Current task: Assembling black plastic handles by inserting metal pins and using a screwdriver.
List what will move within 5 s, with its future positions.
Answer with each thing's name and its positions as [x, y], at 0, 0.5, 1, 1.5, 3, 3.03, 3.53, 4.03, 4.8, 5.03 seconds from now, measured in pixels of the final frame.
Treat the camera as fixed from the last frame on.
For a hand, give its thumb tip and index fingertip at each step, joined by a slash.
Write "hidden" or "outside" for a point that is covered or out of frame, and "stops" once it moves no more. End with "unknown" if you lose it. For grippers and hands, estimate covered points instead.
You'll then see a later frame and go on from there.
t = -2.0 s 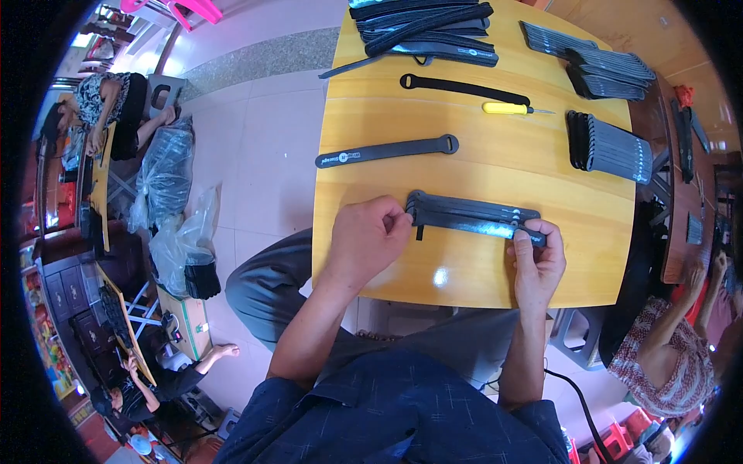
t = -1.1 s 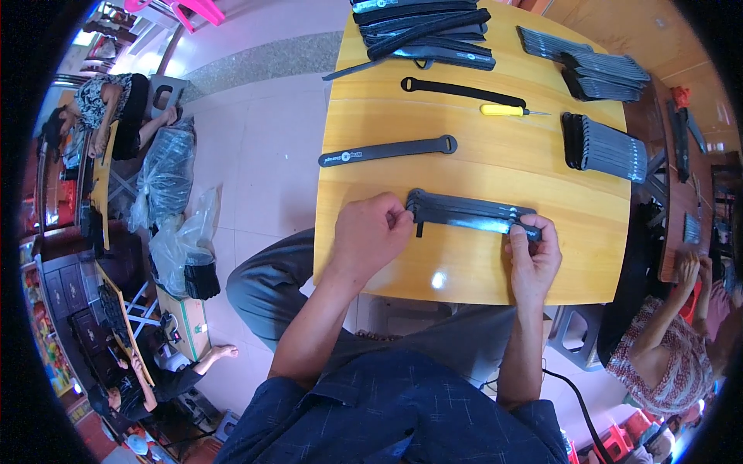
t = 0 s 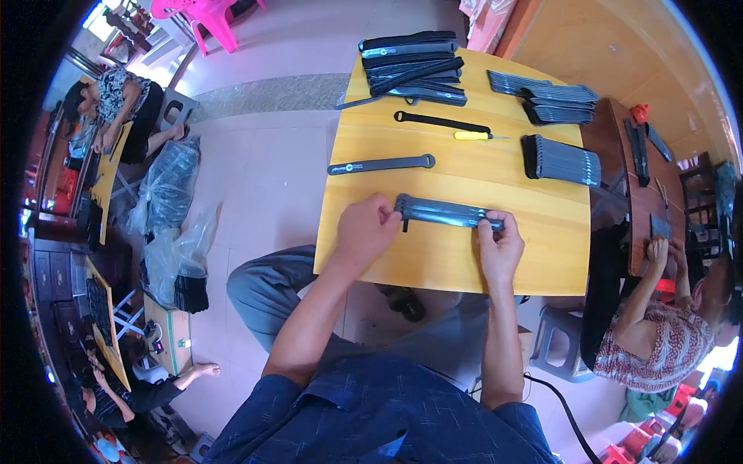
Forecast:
left hand: [396, 216]/[388, 215] [432, 255]/[426, 213] [431, 254]/[426, 213] [429, 253]/[425, 212] [425, 257]/[417, 212] [424, 255]/[415, 209] [417, 248]/[405, 203] [413, 251]/[402, 205] [404, 128]/[401, 117] [399, 126]/[392, 124]
right hand: [483, 220]/[487, 217] [482, 217]/[486, 214] [433, 244]/[454, 209] [458, 252]/[486, 218] [432, 253]/[454, 215] [432, 253]/[454, 215] [417, 249]/[436, 209] [471, 247]/[497, 215] unknown

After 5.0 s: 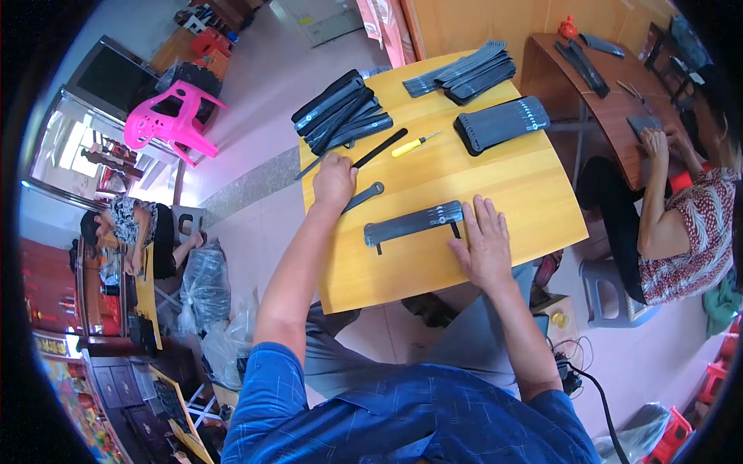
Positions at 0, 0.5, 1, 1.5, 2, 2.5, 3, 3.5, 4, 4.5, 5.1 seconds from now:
black hook-and-loop strap: [374, 152] [368, 194] [400, 291] [410, 267] [417, 237] stops
left hand: [353, 169]/[347, 170] [337, 215]/[334, 213] [378, 293]/[381, 289] [372, 270]/[376, 274] [370, 248]/[368, 253] stops
right hand: [450, 242]/[469, 204] [459, 238]/[469, 205] [412, 293]/[413, 285] [449, 261]/[451, 256] [455, 224]/[454, 223] stops

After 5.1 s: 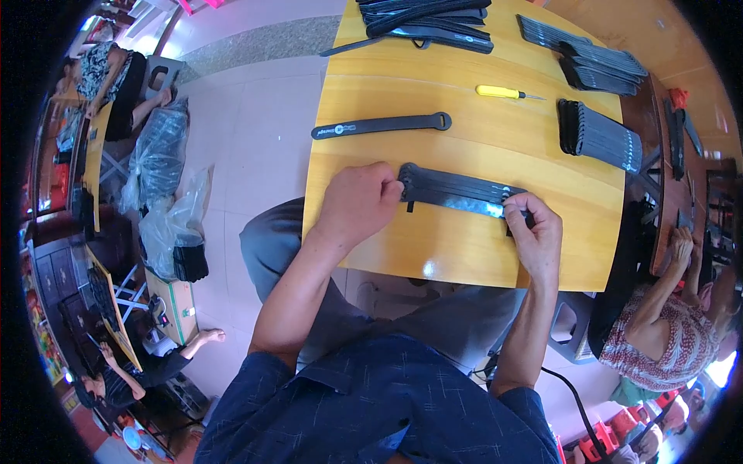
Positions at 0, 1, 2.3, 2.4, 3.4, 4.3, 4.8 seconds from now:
black hook-and-loop strap: [459, 202] [459, 194] [458, 188] [459, 188] [464, 187] [457, 185] [482, 192]
left hand: [397, 183]/[385, 187] [400, 179]/[389, 185] [401, 179]/[391, 183] [401, 179]/[391, 182] [400, 176]/[393, 179] [405, 160]/[394, 160] [486, 163]/[477, 159]
right hand: [507, 207]/[507, 207] [509, 199]/[508, 201] [506, 195]/[506, 196] [506, 195]/[506, 196] [518, 197]/[525, 203] [475, 140]/[493, 111] [507, 145]/[518, 120]

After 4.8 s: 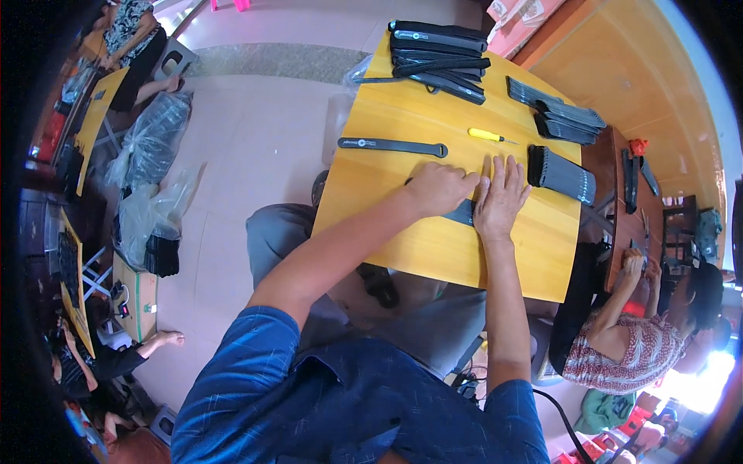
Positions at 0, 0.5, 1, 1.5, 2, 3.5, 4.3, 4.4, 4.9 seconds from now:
black hook-and-loop strap: [460, 216] [446, 207] [445, 203] hidden hidden hidden hidden hidden hidden
black strap with white logo: [392, 145] [392, 145] [391, 142] [410, 195] [449, 246] [437, 250] [418, 239] stops
yellow-handled screwdriver: [489, 136] [489, 136] [489, 136] [489, 136] [489, 136] [489, 134] [366, 244] [380, 250] [388, 251]
left hand: [468, 189]/[461, 185] [374, 179]/[373, 172] [370, 150]/[368, 138] [378, 212]/[375, 201] [412, 269]/[416, 262] [487, 142]/[488, 126] [364, 247]/[374, 229] [372, 256]/[382, 240] [392, 256]/[399, 243]
right hand: [484, 178]/[495, 158] [471, 181]/[489, 159] [454, 236]/[486, 204] [455, 235]/[483, 207] [474, 249]/[469, 221] [431, 258]/[434, 249] [420, 243]/[421, 239] stops

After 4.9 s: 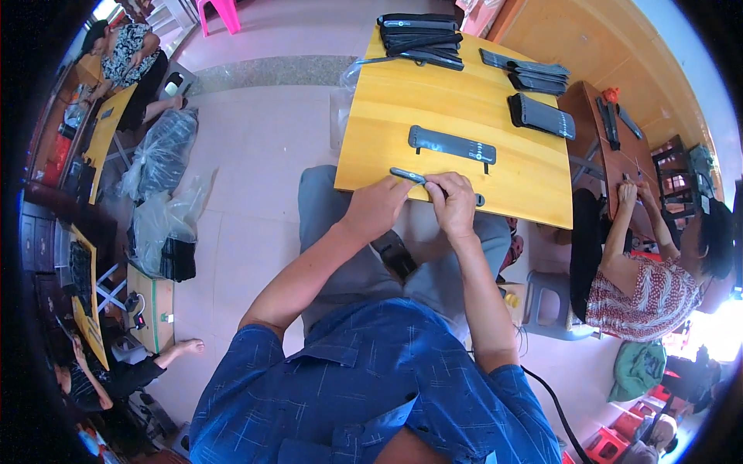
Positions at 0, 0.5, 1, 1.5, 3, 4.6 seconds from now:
black strap with white logo: [430, 183] [429, 183] [428, 183] [426, 184] [395, 185] [418, 187]
yellow-handled screwdriver: [402, 189] [402, 188] hidden hidden hidden [357, 191]
left hand: [405, 196]/[410, 184] [406, 195]/[414, 184] [408, 194]/[408, 172] [404, 194]/[405, 174] [361, 192]/[358, 170] [356, 195]/[351, 194]
right hand: [429, 184]/[430, 180] [429, 184]/[429, 179] [427, 186]/[428, 182] [426, 188]/[428, 184] [394, 189]/[392, 185] [380, 185]/[382, 175]

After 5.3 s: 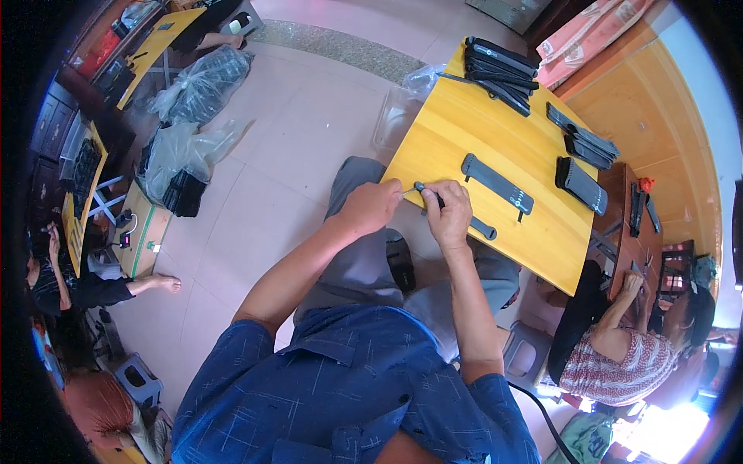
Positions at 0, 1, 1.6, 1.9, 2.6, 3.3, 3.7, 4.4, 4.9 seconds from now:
black strap with white logo: [454, 210] [454, 210] [456, 209] [457, 217] [478, 249] [446, 223] [465, 219] [455, 211] [456, 211]
black hook-and-loop strap: hidden hidden hidden hidden [559, 247] [561, 239] [573, 231] stops
yellow-handled screwdriver: [401, 194] [404, 190] [404, 190] [420, 191] [417, 245] [393, 211] [420, 195] [400, 190] [414, 207]
left hand: [401, 195]/[395, 196] [404, 191]/[395, 191] [413, 193]/[398, 198] [436, 194]/[417, 216] [434, 244]/[418, 259] [410, 211]/[398, 230] [434, 199]/[420, 216] [400, 192]/[399, 192] [416, 209]/[421, 198]
right hand: [426, 192]/[428, 188] [423, 192]/[429, 190] [428, 185]/[431, 188] [434, 200]/[436, 200] [594, 247]/[589, 232] [547, 234]/[557, 230] [537, 217]/[546, 211] [442, 209]/[444, 204] [442, 208]/[444, 205]

